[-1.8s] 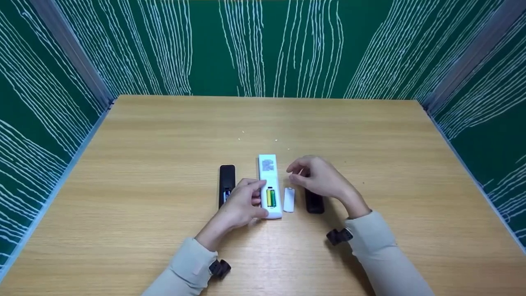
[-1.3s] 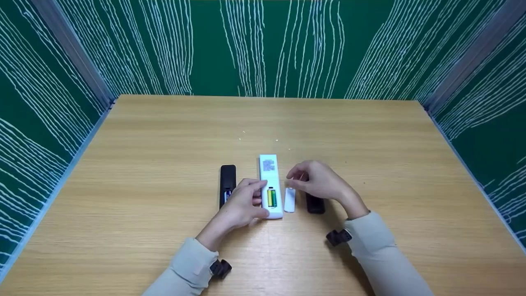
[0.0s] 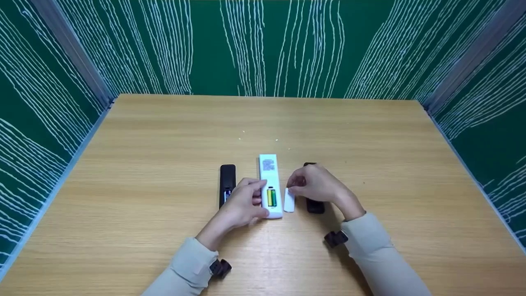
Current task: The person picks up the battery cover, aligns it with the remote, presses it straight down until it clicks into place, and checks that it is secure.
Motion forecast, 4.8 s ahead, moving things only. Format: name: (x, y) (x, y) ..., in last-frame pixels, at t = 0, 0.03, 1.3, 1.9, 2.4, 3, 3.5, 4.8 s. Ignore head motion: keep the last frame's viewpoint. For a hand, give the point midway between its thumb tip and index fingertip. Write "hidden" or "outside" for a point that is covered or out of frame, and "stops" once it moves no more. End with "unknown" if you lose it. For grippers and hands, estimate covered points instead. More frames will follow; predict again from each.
white battery cover: (289, 200) (289, 200) (288, 199) (288, 196) (286, 192) (280, 188) (274, 192) (273, 195)
right hand: (299, 188) (300, 188) (299, 189) (298, 185) (297, 180) (292, 176) (287, 179) (284, 182)

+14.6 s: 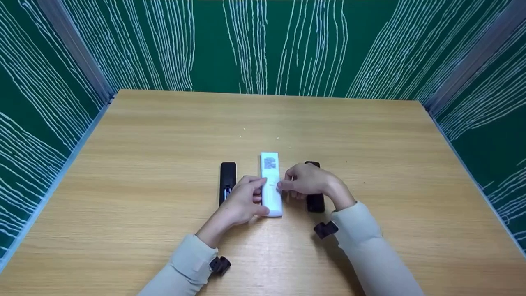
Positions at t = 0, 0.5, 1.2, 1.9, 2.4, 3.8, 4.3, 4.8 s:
right hand: (294, 188) (290, 192) (291, 190) (290, 191) (290, 193) (292, 199) (292, 196) (290, 191)

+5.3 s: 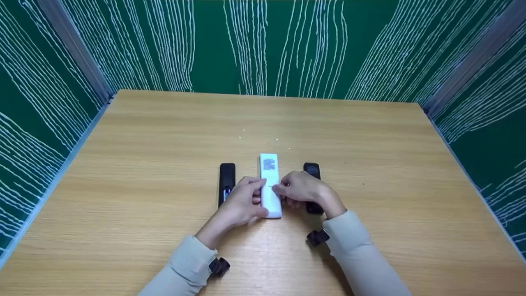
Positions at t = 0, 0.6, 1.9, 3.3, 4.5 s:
left hand: (276, 193) (276, 194) (276, 194) (273, 188) (238, 178)
right hand: (289, 193) (289, 197) (290, 199) (292, 187) (284, 167)

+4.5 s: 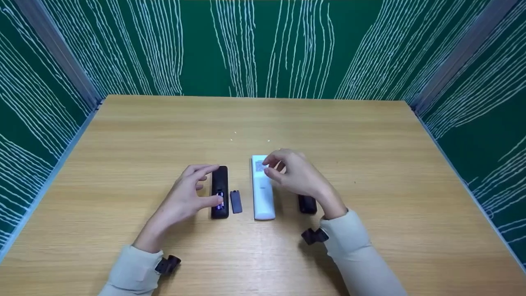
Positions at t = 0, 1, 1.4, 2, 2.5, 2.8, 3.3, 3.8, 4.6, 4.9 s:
left hand: (231, 181) (226, 184) (226, 185) (228, 191) (227, 194) stops
right hand: (276, 167) (250, 167) (247, 169) (247, 171) (245, 175) (245, 177) (245, 179) (244, 180) (244, 185) (244, 187)

